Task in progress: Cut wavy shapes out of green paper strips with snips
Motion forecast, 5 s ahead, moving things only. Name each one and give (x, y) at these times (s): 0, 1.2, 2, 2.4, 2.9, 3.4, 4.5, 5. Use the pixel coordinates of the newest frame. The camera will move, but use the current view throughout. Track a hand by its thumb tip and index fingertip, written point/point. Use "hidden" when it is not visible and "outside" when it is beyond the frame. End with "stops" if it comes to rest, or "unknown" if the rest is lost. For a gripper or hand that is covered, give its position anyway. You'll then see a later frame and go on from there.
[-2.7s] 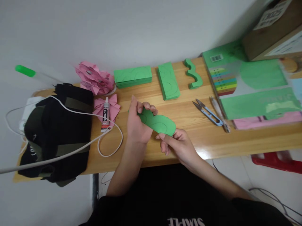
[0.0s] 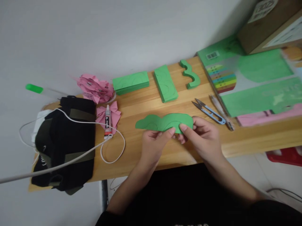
green paper strip stack with one scalloped edge: (164, 123) (170, 132) (168, 133) (167, 133) (146, 119) (65, 79) hidden hidden
blue-handled snips: (209, 112) (209, 112) (209, 112) (209, 112) (206, 113) (218, 85) hidden hidden
left hand: (179, 127)/(177, 134) (172, 140)/(163, 158) (180, 132)/(172, 154) (182, 130)/(176, 153) (158, 113)/(161, 135) unknown
right hand: (179, 124)/(184, 134) (191, 127)/(199, 136) (185, 132)/(197, 137) (185, 128)/(194, 137) (211, 120)/(208, 111) (204, 96)/(199, 104) unknown

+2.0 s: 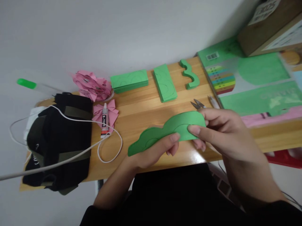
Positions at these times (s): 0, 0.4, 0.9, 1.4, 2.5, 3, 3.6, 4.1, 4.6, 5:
green paper strip stack with one scalloped edge: (166, 133) (165, 133) (144, 119) hidden hidden hidden hidden hidden hidden hidden
blue-handled snips: (201, 105) (201, 105) (205, 114) (218, 86) hidden hidden hidden hidden hidden hidden
left hand: (179, 133)/(170, 155) (181, 131)/(173, 154) (156, 113)/(159, 135) unknown
right hand: (184, 133)/(196, 139) (183, 128)/(192, 138) (209, 121)/(206, 112) (204, 96)/(199, 105) unknown

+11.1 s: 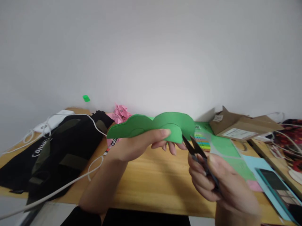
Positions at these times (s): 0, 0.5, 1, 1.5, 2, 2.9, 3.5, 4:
green paper strip stack with one scalloped edge: (152, 126) (167, 172) (176, 168) (185, 161) (181, 154) (165, 135) (162, 137) (160, 139)
blue-handled snips: (202, 160) (226, 176) (243, 182) (245, 188) (228, 194) (201, 195) (197, 195) (192, 190)
left hand: (173, 131)/(155, 150) (190, 190)/(154, 195) (192, 181)/(175, 208) (193, 180)/(176, 196) (191, 172)/(178, 183) (177, 156)/(168, 169) (174, 154)/(168, 170) (172, 156)/(170, 172)
right hand: (209, 160)/(205, 182) (190, 187)/(210, 193) (204, 184)/(222, 197) (208, 180)/(219, 196) (197, 186)/(213, 209) (205, 197)/(195, 215) (203, 188)/(188, 202) (199, 189)/(187, 205)

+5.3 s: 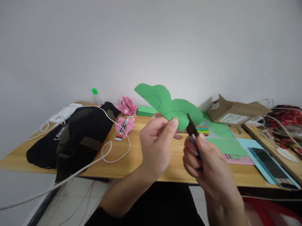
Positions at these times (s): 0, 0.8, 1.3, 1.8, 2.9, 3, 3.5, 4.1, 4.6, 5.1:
green paper strip stack with one scalloped edge: (168, 106) (173, 106) (177, 107) (178, 106) (182, 108) (183, 107) (183, 108) (186, 107) stops
blue-handled snips: (195, 137) (198, 138) (200, 139) (200, 139) (203, 138) (202, 138) (203, 139) (204, 141) stops
left hand: (178, 118)/(178, 132) (180, 120)/(184, 137) (182, 120)/(184, 138) (183, 120)/(184, 139) (187, 124)/(183, 143) (188, 125)/(185, 143) (187, 125)/(184, 144) (187, 127)/(182, 143) stops
right hand: (198, 132)/(194, 156) (201, 133)/(201, 158) (203, 134)/(205, 158) (204, 135)/(204, 159) (208, 135)/(210, 160) (207, 134)/(210, 160) (207, 134)/(210, 159) (206, 138)/(212, 163) (207, 138)/(213, 164) (207, 139)/(214, 166)

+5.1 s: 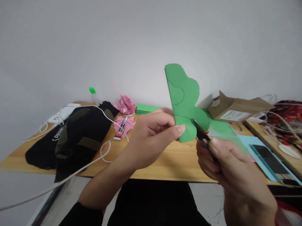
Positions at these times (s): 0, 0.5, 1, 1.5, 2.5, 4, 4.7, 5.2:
green paper strip stack with one scalloped edge: (186, 104) (186, 104) (188, 103) (173, 102) (189, 118) (191, 110) (175, 88) (177, 87)
blue-handled snips: (205, 140) (205, 141) (205, 141) (205, 147) (211, 125) (210, 114) (191, 117) (188, 108)
left hand: (186, 125)/(180, 142) (187, 126)/(178, 143) (187, 127)/(173, 143) (174, 120)/(168, 133) (185, 118)/(177, 132) (186, 115)/(181, 122) (173, 97)/(171, 105) (174, 100)/(174, 106)
right hand: (207, 138)/(215, 166) (208, 138)/(217, 165) (210, 140)/(218, 167) (214, 146)/(218, 165) (192, 125)/(194, 132) (193, 115)/(197, 121) (194, 111)/(186, 130) (188, 101)/(192, 124)

